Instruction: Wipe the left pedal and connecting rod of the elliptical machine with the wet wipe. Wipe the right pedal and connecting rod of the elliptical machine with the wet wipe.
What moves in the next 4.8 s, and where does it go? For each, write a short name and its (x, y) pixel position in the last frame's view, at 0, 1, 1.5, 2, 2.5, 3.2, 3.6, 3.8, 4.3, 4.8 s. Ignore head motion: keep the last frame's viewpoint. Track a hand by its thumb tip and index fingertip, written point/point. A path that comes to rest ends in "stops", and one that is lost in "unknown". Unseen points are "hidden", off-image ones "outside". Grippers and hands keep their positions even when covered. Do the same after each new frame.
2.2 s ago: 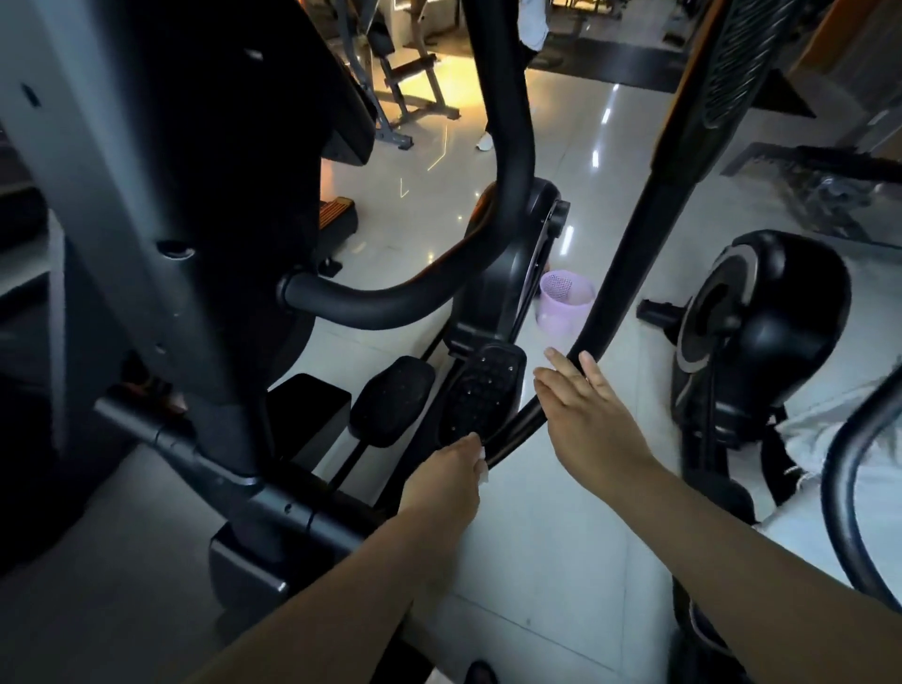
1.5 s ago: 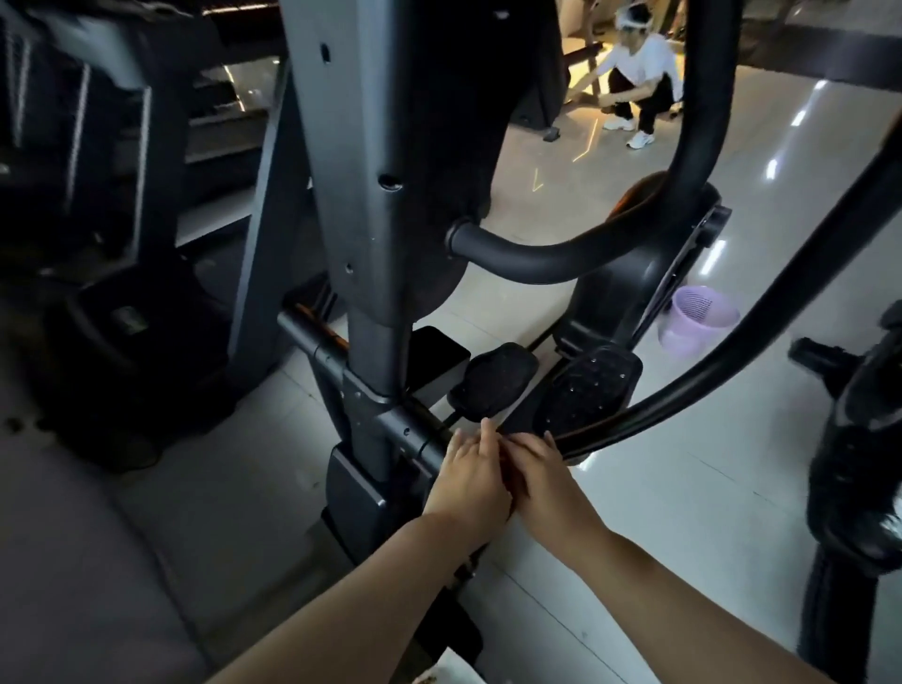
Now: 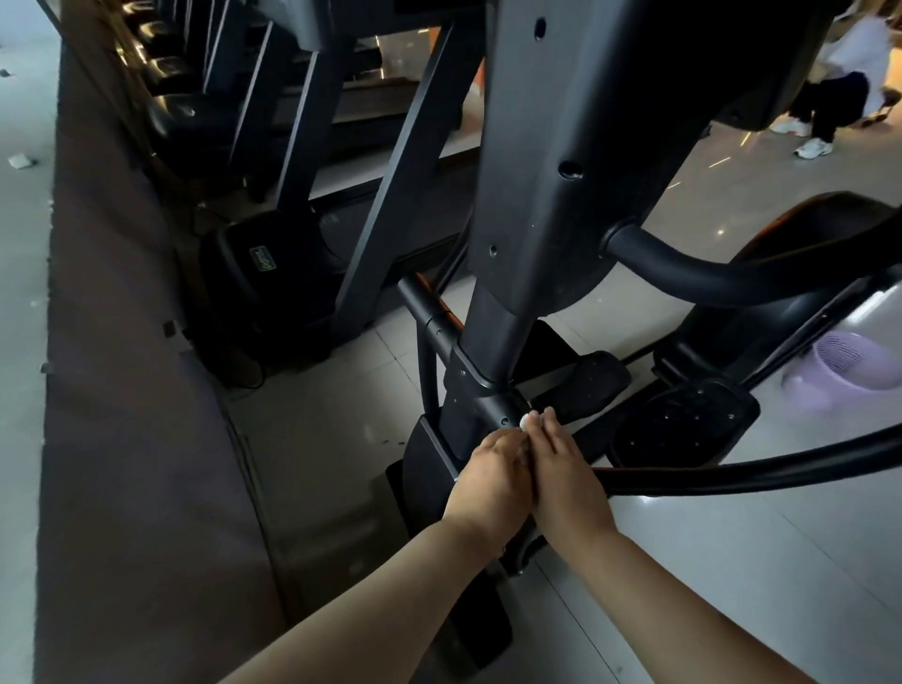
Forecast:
white wet wipe: (526, 420) (584, 255) (537, 269) (462, 272) (367, 227) (362, 196) (369, 199) (356, 228) (363, 275) (392, 287)
left hand: (523, 448)/(536, 434) (524, 346)/(544, 323) (550, 265)/(556, 254) (439, 230)/(446, 263) (342, 174)/(352, 197) (347, 189)/(345, 189) (343, 169)/(358, 164) (327, 179)/(350, 165) (376, 232)/(376, 226) (400, 264)/(374, 262)
right hand: (530, 457)/(533, 406) (589, 274)/(595, 253) (555, 267)/(545, 272) (465, 253)/(461, 256) (391, 225)/(384, 207) (373, 193)/(380, 194) (416, 167)/(400, 173) (396, 149)/(381, 155) (375, 254)/(400, 237) (416, 289)/(409, 293)

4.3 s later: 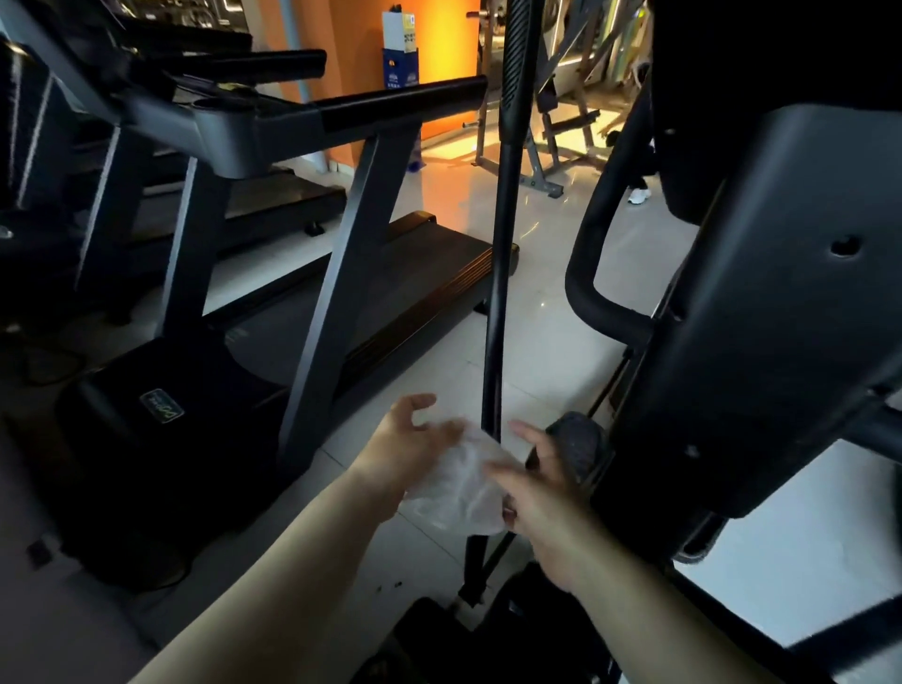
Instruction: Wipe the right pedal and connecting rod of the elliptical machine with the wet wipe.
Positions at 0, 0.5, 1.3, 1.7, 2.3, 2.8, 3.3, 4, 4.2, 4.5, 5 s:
white wet wipe: (464, 482) (472, 470) (483, 443) (480, 431) (486, 430) (491, 430) (491, 408) (489, 380) (494, 386) (487, 380) (496, 379)
left hand: (463, 420)/(447, 405) (465, 434)/(435, 441) (468, 445)/(479, 431) (462, 438)/(474, 420) (490, 432)/(517, 419) (462, 413)/(504, 433) (466, 412)/(503, 416) (458, 403)/(507, 393) (451, 408)/(495, 402) (456, 422)/(505, 409) (456, 405)/(501, 395)
right hand: (482, 455)/(497, 421) (506, 466)/(501, 475) (472, 485)/(495, 459) (463, 462)/(503, 438) (474, 444)/(500, 430) (493, 452)/(525, 450) (469, 428)/(502, 448) (478, 421)/(524, 433) (482, 431)/(529, 434) (484, 415)/(524, 398) (480, 414)/(520, 390)

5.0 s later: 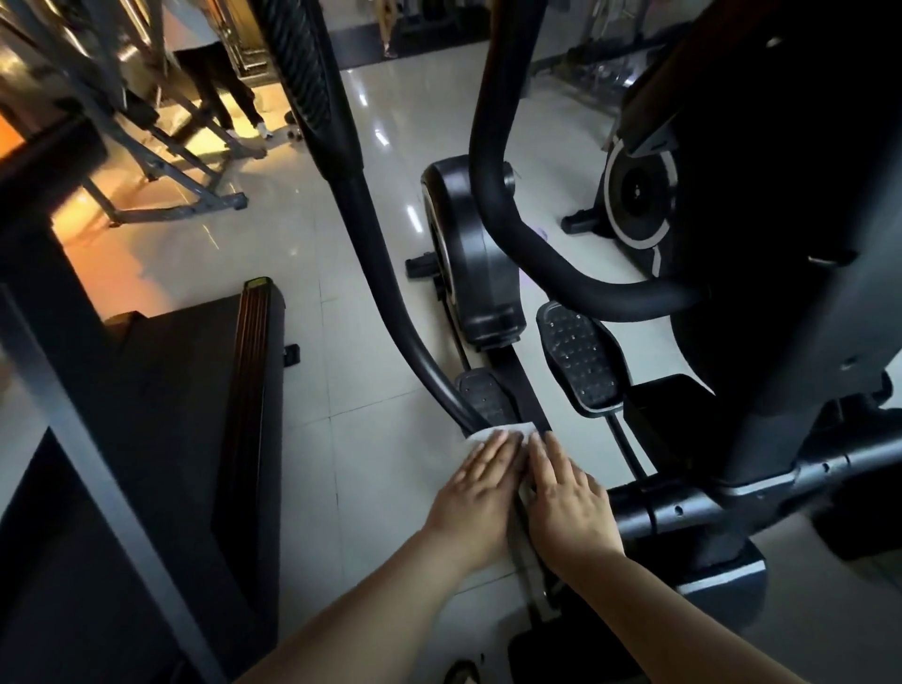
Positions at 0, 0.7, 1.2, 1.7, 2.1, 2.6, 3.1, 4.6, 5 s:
white wet wipe: (503, 436) (450, 400) (487, 432) (498, 435) (504, 448) (515, 452) (454, 381) (360, 203) (368, 148)
left hand: (500, 502)/(518, 445) (448, 457)/(463, 420) (484, 496)/(507, 450) (481, 487)/(506, 448) (517, 520)/(545, 478) (494, 515)/(543, 465) (438, 431)/(467, 386) (336, 202)/(349, 172) (308, 149)/(331, 115)
right hand: (530, 484)/(538, 425) (466, 451)/(472, 397) (522, 477)/(548, 438) (525, 477)/(560, 425) (541, 520)/(576, 497) (538, 495)/(568, 453) (458, 445)/(458, 393) (366, 232)/(363, 200) (378, 163)/(353, 168)

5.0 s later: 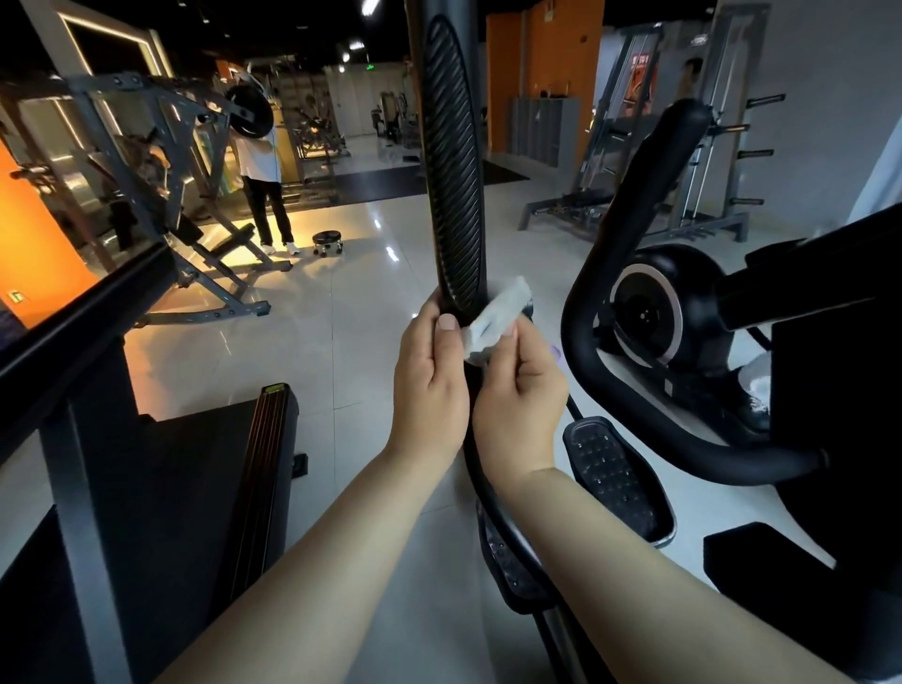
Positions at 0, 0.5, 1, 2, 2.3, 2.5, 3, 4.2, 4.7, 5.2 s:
white wet wipe: (495, 319) (460, 297) (478, 285) (454, 240) (482, 231) (470, 257) (474, 269) (462, 158) (460, 70) (440, 76)
left hand: (445, 319)/(460, 289) (443, 328)/(462, 285) (447, 299)/(443, 250) (443, 258)/(424, 207) (434, 262)/(422, 217) (434, 265)/(423, 219) (426, 217)/(398, 157) (441, 162)/(409, 96) (434, 134)/(409, 76) (431, 134)/(428, 91)
right hand: (505, 332)/(478, 333) (469, 304)/(482, 267) (487, 309)/(478, 291) (439, 252)/(475, 195) (491, 227)/(483, 216) (487, 282)/(473, 253) (496, 290)/(476, 260) (471, 158)/(463, 124) (476, 59)/(471, 38) (438, 71)/(439, 46)

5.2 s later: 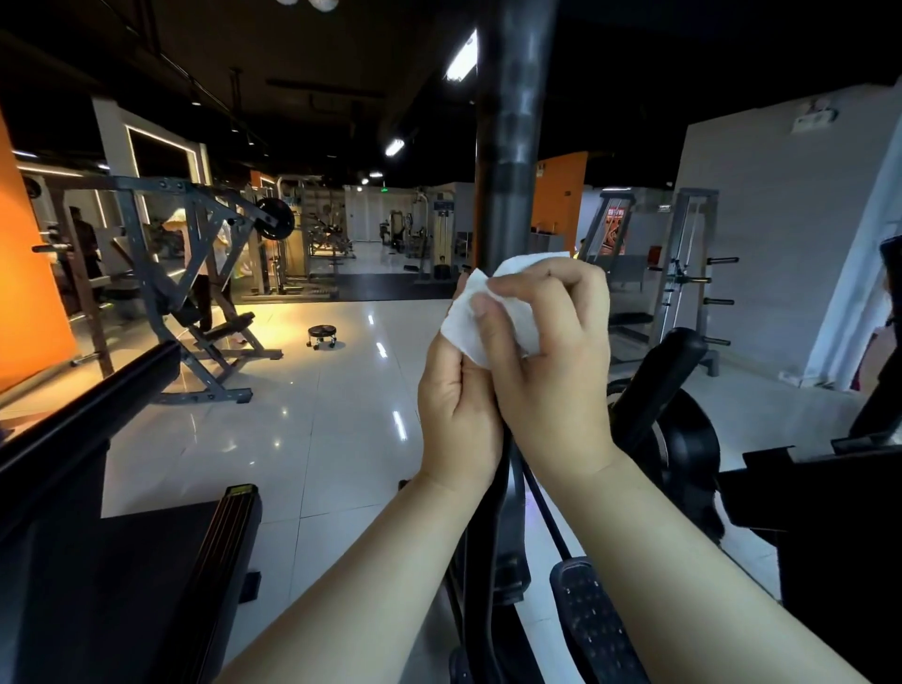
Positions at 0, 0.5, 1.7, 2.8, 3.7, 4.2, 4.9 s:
white wet wipe: (496, 309) (496, 314) (504, 311) (500, 314) (537, 334) (513, 317) (507, 326)
left hand: (478, 339)/(477, 302) (476, 335)/(478, 296) (471, 343)/(465, 305) (476, 342)/(485, 302) (465, 350)/(452, 305) (464, 350)/(454, 309) (462, 359)/(461, 322)
right hand: (495, 305)/(498, 289) (508, 292)/(514, 294) (508, 301)/(507, 292) (502, 308)/(506, 309) (534, 317)/(537, 312) (495, 318)/(500, 300) (506, 333)/(505, 315)

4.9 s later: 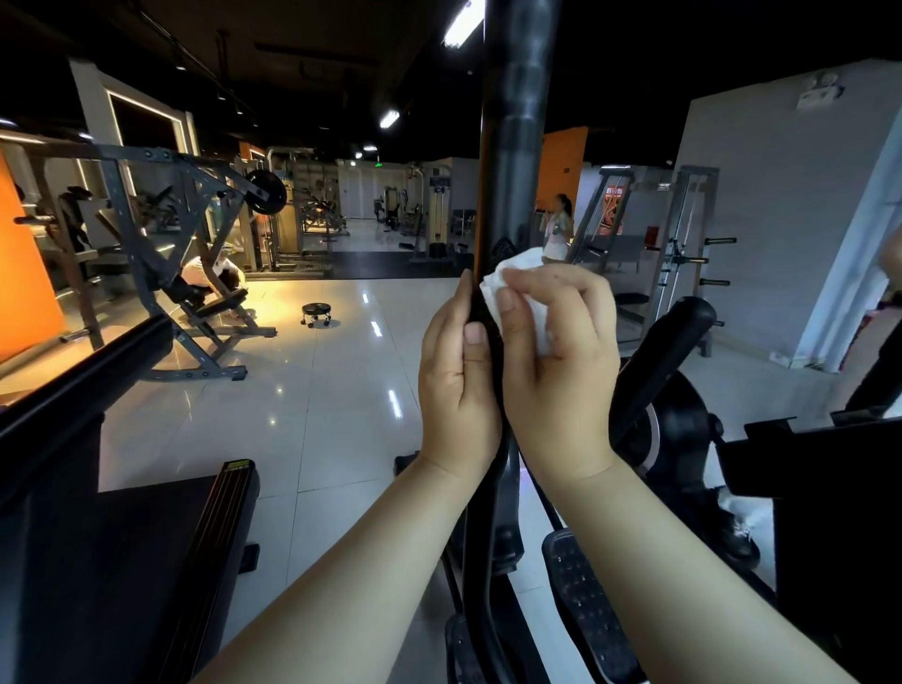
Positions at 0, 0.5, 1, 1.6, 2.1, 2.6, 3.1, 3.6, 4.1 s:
white wet wipe: (516, 289) (493, 302) (500, 314) (503, 253) (500, 307) (508, 304) (485, 321) (487, 330) (513, 319)
left hand: (467, 325)/(466, 289) (478, 322)/(492, 304) (463, 337)/(464, 300) (469, 318)/(458, 271) (468, 334)/(453, 282) (468, 347)/(458, 300) (480, 345)/(465, 313) (469, 372)/(464, 331) (466, 376)/(456, 327)
right hand: (514, 297)/(513, 278) (490, 342)/(484, 326) (508, 326)/(501, 304) (510, 273)/(512, 253) (508, 335)/(500, 319) (529, 321)/(524, 303) (501, 368)/(483, 346) (505, 351)/(498, 333) (535, 325)/(531, 311)

